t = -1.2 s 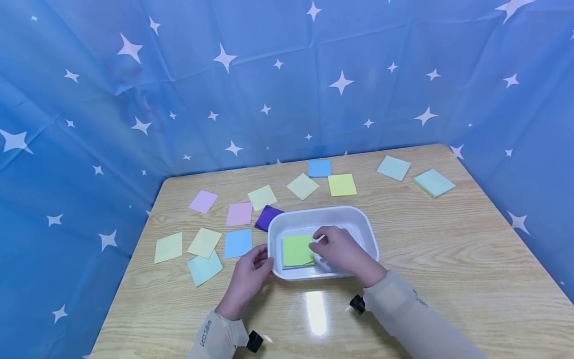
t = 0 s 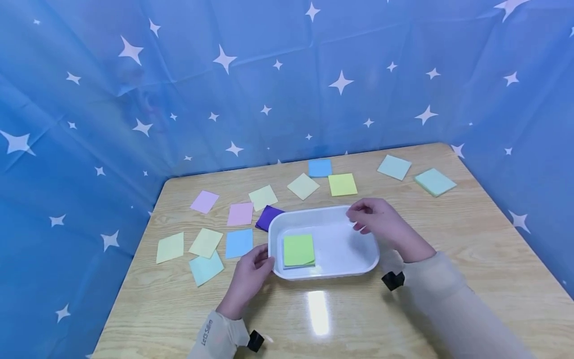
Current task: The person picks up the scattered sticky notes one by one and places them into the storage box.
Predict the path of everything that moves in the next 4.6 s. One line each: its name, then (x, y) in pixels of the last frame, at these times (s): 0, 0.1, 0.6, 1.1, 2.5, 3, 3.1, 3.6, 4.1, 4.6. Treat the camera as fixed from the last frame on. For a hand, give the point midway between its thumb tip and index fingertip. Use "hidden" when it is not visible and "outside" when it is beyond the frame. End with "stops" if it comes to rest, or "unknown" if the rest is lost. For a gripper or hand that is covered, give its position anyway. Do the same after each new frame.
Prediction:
right hand: (355, 214) (359, 209) (375, 199) (389, 191) unknown

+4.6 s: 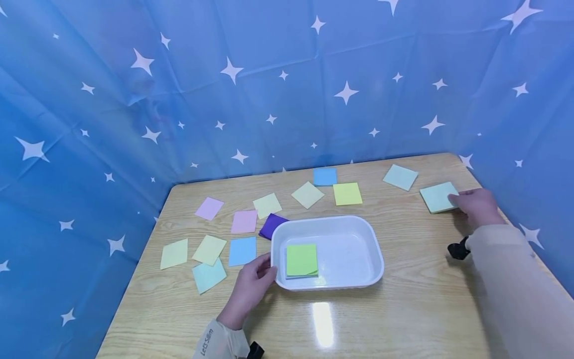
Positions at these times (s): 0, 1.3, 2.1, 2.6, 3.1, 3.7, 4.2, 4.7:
mint green sticky note pad: (440, 197) (407, 198) (356, 221) (327, 236) (309, 245) (301, 253) stops
right hand: (464, 196) (428, 196) (372, 218) (344, 234) (327, 243) (317, 250) (319, 249) (325, 248)

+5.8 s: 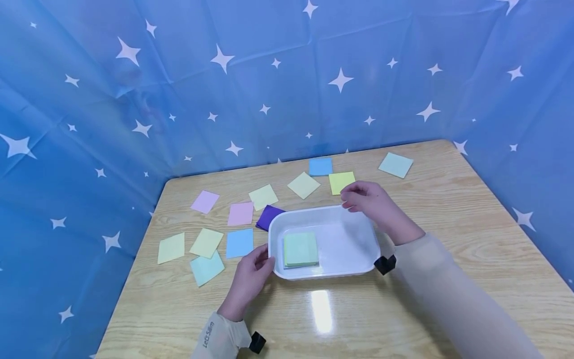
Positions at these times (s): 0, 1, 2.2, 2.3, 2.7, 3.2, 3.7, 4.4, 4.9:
bright yellow sticky note pad: (343, 182) (343, 182) (343, 182) (343, 182) (344, 182) (345, 181) (353, 183) (361, 179) (362, 183)
right hand: (349, 195) (371, 180) (362, 182) (360, 183) (360, 186) (362, 186) (370, 182) (378, 178) (380, 184)

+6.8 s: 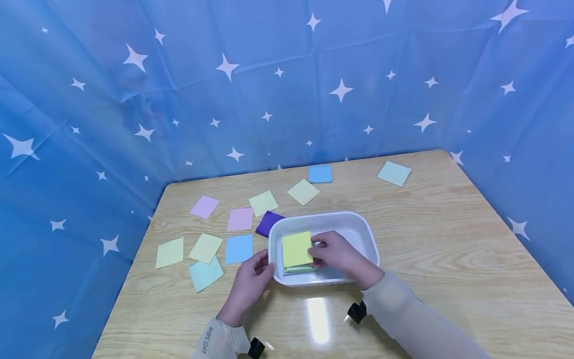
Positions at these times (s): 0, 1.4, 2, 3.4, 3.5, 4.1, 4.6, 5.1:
right hand: (315, 251) (329, 235) (357, 209) (389, 178) (390, 177) (398, 168) (399, 168) (403, 171)

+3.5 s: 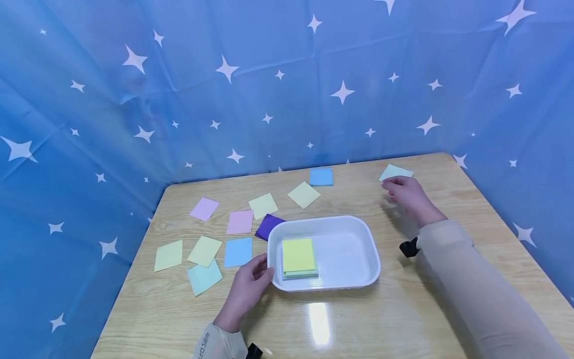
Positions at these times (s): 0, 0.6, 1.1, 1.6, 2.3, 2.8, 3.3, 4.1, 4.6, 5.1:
pale mint sticky note pad: (396, 176) (396, 176) (396, 176) (394, 176) (395, 185) (397, 187) (396, 188) (380, 195) (351, 215) (323, 235)
right hand: (392, 181) (400, 172) (401, 171) (406, 174) (413, 182) (417, 179) (416, 181) (398, 186) (371, 207) (342, 227)

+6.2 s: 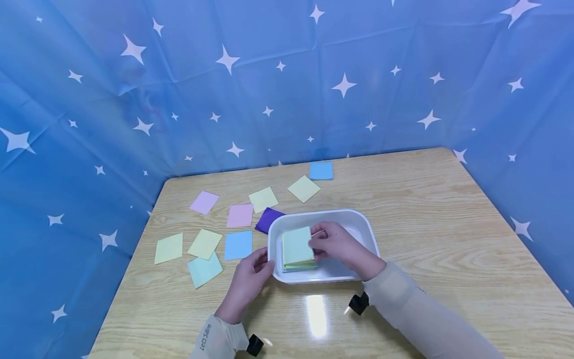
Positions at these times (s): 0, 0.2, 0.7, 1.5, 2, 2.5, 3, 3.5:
right hand: (317, 241) (316, 242) (318, 246) (317, 215) (317, 186) (318, 176) (322, 175) (316, 177)

